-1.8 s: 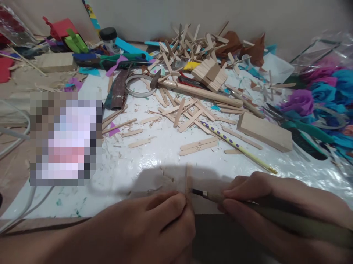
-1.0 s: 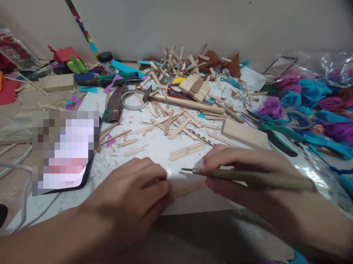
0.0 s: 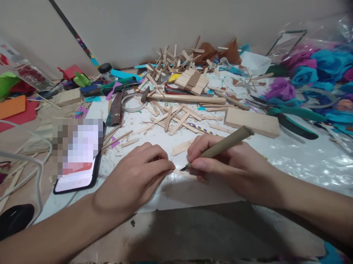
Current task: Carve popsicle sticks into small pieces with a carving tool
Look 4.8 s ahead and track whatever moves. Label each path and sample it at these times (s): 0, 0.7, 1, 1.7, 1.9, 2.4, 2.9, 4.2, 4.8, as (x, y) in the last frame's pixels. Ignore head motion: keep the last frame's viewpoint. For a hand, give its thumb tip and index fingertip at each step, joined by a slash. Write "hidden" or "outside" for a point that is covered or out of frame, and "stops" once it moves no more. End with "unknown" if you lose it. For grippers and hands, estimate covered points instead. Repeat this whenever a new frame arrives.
olive-handled carving tool: (219, 148) (229, 161) (233, 166) (236, 163) (237, 162) (220, 147) (209, 144) (215, 143) (214, 143)
wooden popsicle stick: (181, 173) (180, 174) (180, 176) (180, 175) (180, 175) (180, 174) (181, 176) (191, 182) (189, 181)
left hand: (168, 167)/(174, 172) (167, 166)/(173, 173) (170, 168)/(172, 174) (171, 169)/(170, 175) (170, 169)/(170, 175) (168, 168)/(169, 175) (163, 167)/(169, 175) (171, 213)/(185, 178) (182, 227)/(188, 180)
right hand: (185, 161)/(193, 167) (188, 172)/(196, 176) (193, 177)/(198, 182) unknown

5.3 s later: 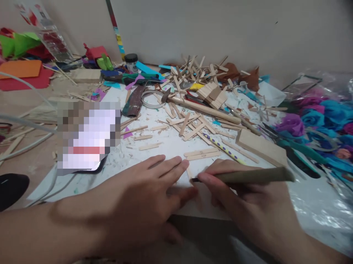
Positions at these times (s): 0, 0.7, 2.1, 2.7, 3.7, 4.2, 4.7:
olive-handled carving tool: (243, 177) (240, 168) (263, 165) (260, 190) (255, 193) (255, 213) (256, 193)
wooden popsicle stick: (194, 187) (194, 188) (191, 182) (186, 174) (188, 179) stops
left hand: (184, 234)/(192, 185) (188, 233)/(193, 187) (187, 220)/(187, 194) (176, 183)/(176, 194) (170, 186)/(173, 195) (161, 195)/(164, 206) (159, 196)/(160, 207)
right hand: (199, 171)/(206, 188) (230, 155)/(230, 167) (235, 159)/(228, 159) (204, 175)/(202, 175) (202, 179)/(200, 184) (201, 184)/(200, 199) (203, 173)/(208, 192)

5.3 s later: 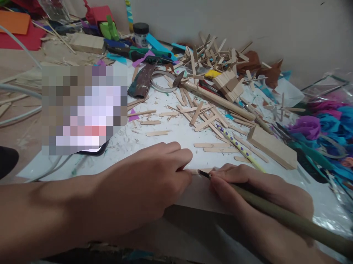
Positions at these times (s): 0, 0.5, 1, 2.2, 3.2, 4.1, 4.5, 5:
olive-handled carving tool: (275, 212) (270, 188) (272, 187) (269, 185) (267, 191) (277, 194) (274, 189) (265, 180)
wooden popsicle stick: (196, 173) (196, 172) (196, 172) (196, 172) (196, 174) (199, 179) (198, 181) (197, 182)
left hand: (169, 193)/(169, 197) (162, 189)/(157, 201) (163, 185)/(161, 194) (166, 186)/(173, 192) (163, 185)/(170, 195) (174, 175)/(175, 195) (177, 173)/(178, 191) (175, 175)/(173, 195)
right hand: (204, 178)/(209, 183) (211, 168)/(214, 187) (211, 165)/(216, 183) (211, 165)/(216, 185) (210, 169)/(213, 187) (214, 176)/(217, 189) (211, 178)/(215, 188) (210, 181)/(216, 191)

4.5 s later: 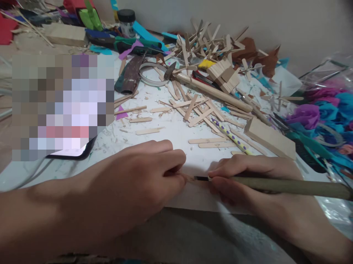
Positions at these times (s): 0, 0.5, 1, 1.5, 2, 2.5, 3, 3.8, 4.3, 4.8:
olive-handled carving tool: (274, 186) (263, 176) (260, 172) (265, 187) (260, 187) (259, 188) (259, 176) (260, 178) stops
left hand: (170, 173)/(172, 192) (167, 175)/(167, 196) (164, 177)/(159, 198) (175, 173)/(165, 197) (167, 173)/(165, 198) (170, 172)/(165, 199) (168, 179)/(162, 198) stops
right hand: (206, 176)/(211, 186) (205, 180)/(212, 190) (207, 177)/(216, 190) (203, 184)/(208, 192) (204, 186)/(209, 190) (202, 185)/(210, 193) (200, 184)/(207, 190) (200, 189)/(206, 189) (201, 183)/(207, 195) (199, 187)/(202, 192)

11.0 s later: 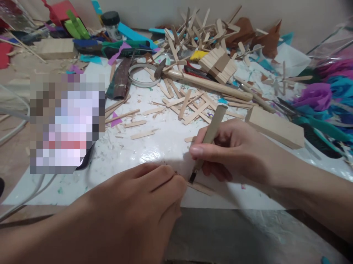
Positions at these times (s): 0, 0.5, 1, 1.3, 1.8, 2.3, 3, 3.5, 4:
olive-handled carving tool: (208, 141) (215, 142) (246, 153) (220, 142) (209, 141) (215, 141) (221, 140) (210, 141) (220, 141)
left hand: (183, 203)/(172, 214) (182, 200)/(170, 216) (184, 207)/(178, 209) (181, 203)/(177, 211) (184, 203)/(175, 213) (181, 206)/(166, 220) (182, 204)/(180, 208) (182, 202)/(176, 209) (177, 203)/(178, 198)
right hand: (181, 160)/(201, 168) (184, 155)/(205, 168) (191, 168)/(209, 188) (185, 159)/(201, 179) (179, 158)/(200, 167) (185, 153)/(204, 167) (184, 155)/(206, 172) (178, 157)/(200, 170) (198, 140)/(206, 159)

